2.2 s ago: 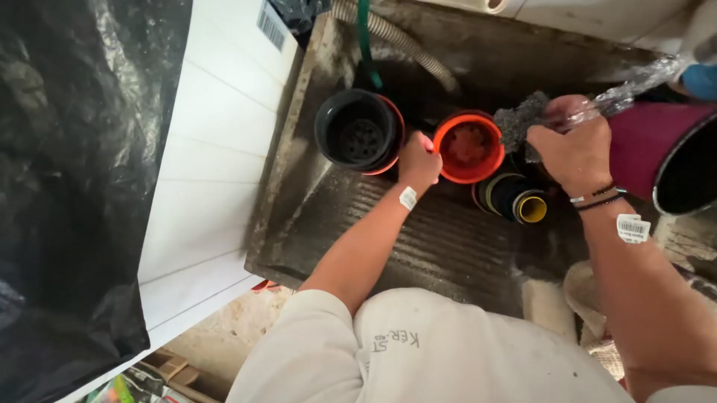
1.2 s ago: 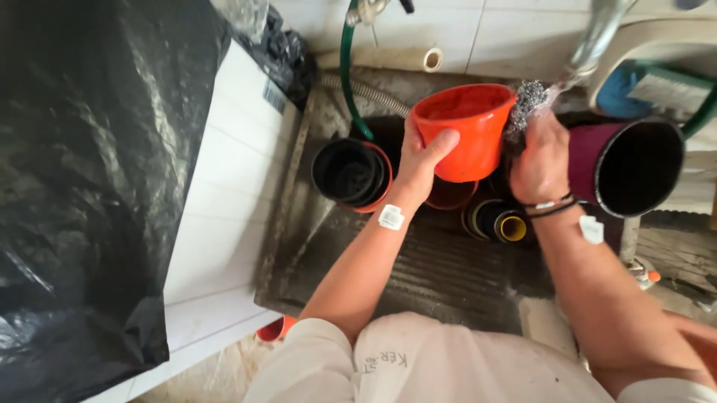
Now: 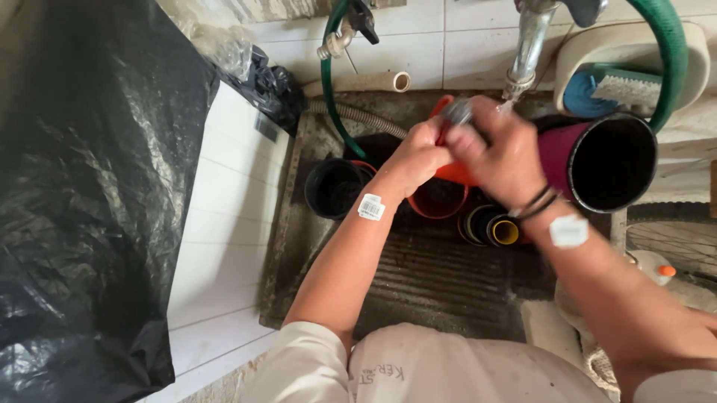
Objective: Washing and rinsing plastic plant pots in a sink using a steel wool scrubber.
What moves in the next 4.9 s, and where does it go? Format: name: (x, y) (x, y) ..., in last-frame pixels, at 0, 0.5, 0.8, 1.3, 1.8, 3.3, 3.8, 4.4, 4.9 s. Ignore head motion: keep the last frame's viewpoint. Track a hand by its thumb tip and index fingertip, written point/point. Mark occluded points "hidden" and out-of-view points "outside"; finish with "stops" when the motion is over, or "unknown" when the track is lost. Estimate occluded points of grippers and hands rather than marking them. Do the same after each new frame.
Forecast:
orange plastic plant pot: (453, 151) (436, 130) (432, 120) (461, 169) (454, 152) (446, 150) (427, 143) (441, 145) (450, 150)
steel wool scrubber: (457, 113) (456, 96) (455, 120) (457, 113) (447, 101) (472, 114) (438, 168) (487, 109) (485, 169)
left hand: (481, 155)/(468, 142) (457, 157)/(457, 131) (414, 119)/(433, 94) (424, 148)/(435, 134) (461, 167)/(456, 146) (439, 144)/(428, 129) (419, 131)/(414, 124) (395, 136)/(409, 132) (404, 142)/(420, 136)
right hand: (442, 130)/(459, 102) (461, 102)/(463, 91) (458, 144)/(465, 101) (470, 115)/(463, 120) (455, 117)/(455, 121) (472, 118)/(483, 122) (448, 167)/(436, 159) (476, 134)/(478, 123) (484, 134)/(471, 141)

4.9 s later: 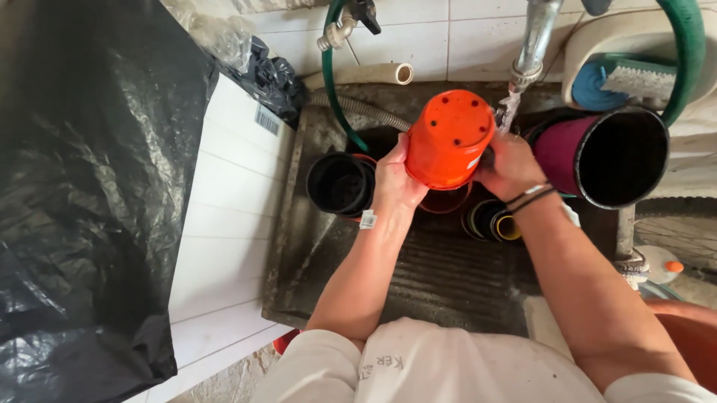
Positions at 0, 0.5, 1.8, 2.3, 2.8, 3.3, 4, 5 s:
orange plastic plant pot: (450, 139) (448, 120) (480, 129) (487, 133) (474, 131) (480, 137) (479, 133) (464, 139)
white barcode sticker: (472, 167) (433, 134) (454, 128) (453, 126) hidden hidden hidden hidden
left hand: (402, 131)/(419, 125) (427, 111)/(407, 102) (457, 105)/(462, 117) (451, 93)/(484, 108) (429, 112)/(449, 120) (442, 99)/(476, 109) (445, 80)/(472, 105) (445, 103)/(466, 116)
right hand: (485, 122)/(472, 129) (475, 128)/(479, 123) (452, 133)/(447, 120) (447, 154)/(446, 145) (451, 134)/(458, 132) (449, 130)/(459, 131) (436, 128)/(451, 134) (441, 139)/(448, 137)

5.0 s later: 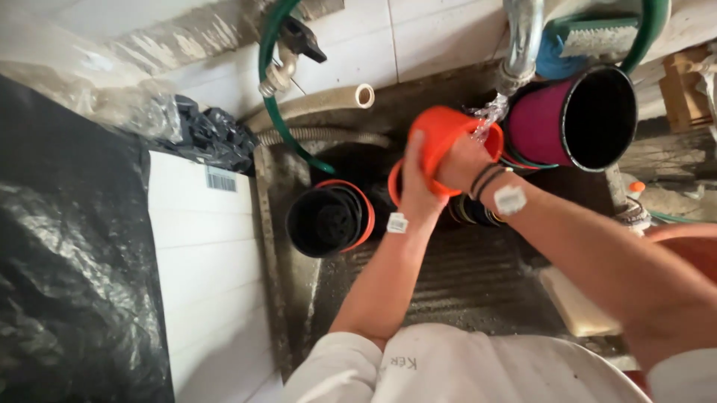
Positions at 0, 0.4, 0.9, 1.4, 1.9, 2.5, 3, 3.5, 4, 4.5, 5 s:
orange plastic plant pot: (453, 146) (459, 121) (458, 137) (445, 132) (463, 149) (457, 130) (464, 129) (442, 125) (442, 125) (449, 136) (435, 131)
steel wool scrubber: hidden hidden hidden (466, 168) hidden hidden hidden (424, 166) (426, 158) (431, 155) (412, 159)
white barcode sticker: hidden hidden hidden hidden hidden hidden hidden hidden hidden (428, 105) (417, 97)
left hand: (425, 115)/(445, 120) (438, 99)/(430, 108) (434, 111)/(438, 120) (400, 112)/(431, 120) (422, 118)/(452, 126) (407, 113)/(443, 115) (425, 94)/(445, 102) (401, 96)/(436, 106) (407, 103)/(440, 110) (400, 110)/(432, 109) (388, 110)/(419, 110)
right hand: (421, 147)/(427, 142) (437, 132)/(437, 124) (432, 148)/(424, 138) (489, 167)/(473, 162) (439, 143)/(430, 135) (449, 143)/(441, 131) (425, 139)/(417, 123) (432, 170)/(428, 156) (434, 153)/(428, 152) (435, 153)/(431, 150) (414, 167)/(415, 154)

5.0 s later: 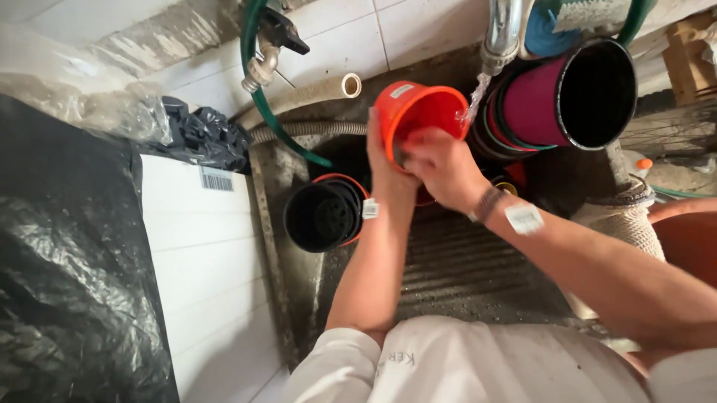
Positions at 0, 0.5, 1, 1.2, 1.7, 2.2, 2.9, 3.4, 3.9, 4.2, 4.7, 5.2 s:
orange plastic plant pot: (422, 124) (437, 133) (433, 134) (436, 127) (438, 137) (416, 123) (440, 132) (441, 120) (439, 124) (438, 142) (458, 130) (487, 155)
steel wool scrubber: (402, 153) (423, 167) hidden hidden hidden (431, 184) (421, 203) stops
white barcode sticker: (401, 91) hidden hidden hidden hidden hidden hidden (424, 93) (435, 126) (441, 143) (461, 160) (481, 177)
left hand: (373, 106)/(405, 104) (392, 98)/(422, 109) (393, 105)/(415, 105) (407, 93)/(425, 99) (405, 108)/(421, 113) (416, 117)/(380, 102) (464, 176)/(419, 90) (417, 135)/(392, 94) (448, 139)/(436, 103) (414, 117)/(412, 114) (457, 110)/(418, 80) (527, 123)/(526, 87)
right hand: (403, 162)/(403, 149) (431, 163)/(423, 165) (395, 136)/(395, 122) (402, 123)/(402, 111) (410, 133)/(408, 119) (434, 187)/(434, 169) (447, 83)/(437, 77) (465, 79)/(437, 84) (431, 111)/(439, 71) (444, 85)/(435, 91) (482, 104)/(495, 113) (499, 159)/(478, 145)

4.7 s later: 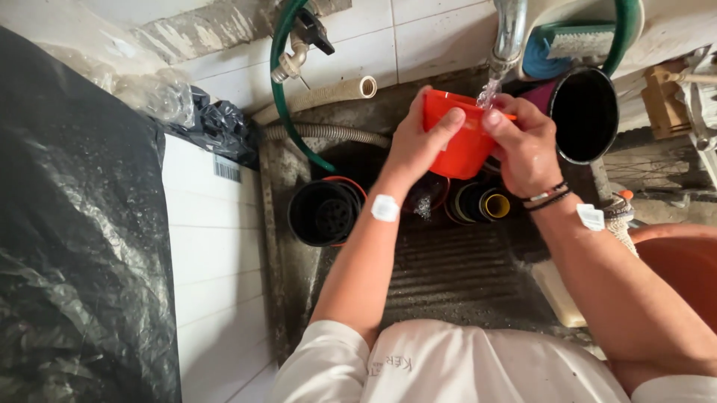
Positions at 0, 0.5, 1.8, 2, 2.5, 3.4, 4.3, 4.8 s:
orange plastic plant pot: (463, 134) (488, 160) (476, 137) (479, 152) (421, 216) (479, 260) (523, 206) (522, 207)
white barcode sticker: (464, 163) (481, 180) hidden hidden hidden (473, 268) (506, 219) (504, 213)
left hand: (464, 113)/(428, 88) (527, 127)/(526, 98) (482, 141)/(467, 95) (491, 145)/(492, 112) (374, 184)/(391, 163) (437, 278)/(445, 269) (497, 220)/(505, 229) (514, 226)/(522, 229)
right hand: (486, 112)/(497, 123) (498, 166)/(479, 153) (573, 51)/(574, 4) (556, 12)/(569, 60) (502, 199)/(506, 180) (518, 283)/(510, 271) (532, 242)/(535, 233) (529, 237)/(529, 231)

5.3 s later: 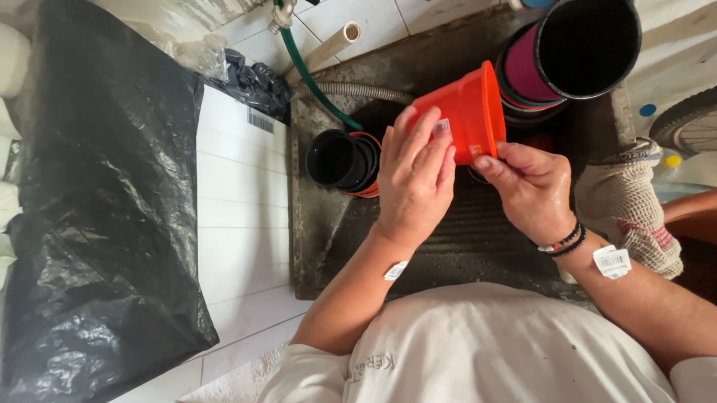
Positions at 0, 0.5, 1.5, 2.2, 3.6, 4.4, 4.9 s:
orange plastic plant pot: (459, 116) (455, 112) (452, 106) (446, 82) (416, 119) (417, 118) (423, 115)
left hand: (449, 144)/(449, 133) (427, 155)/(430, 161) (437, 134)/(431, 132) (431, 146)/(430, 148) (424, 132)/(430, 120) (442, 133)/(432, 115) (442, 128)/(424, 122)
right hand: (469, 157)/(480, 151) (460, 158)/(474, 156) (462, 151)/(476, 150) (462, 111)/(468, 103) (446, 149)/(434, 132) stops

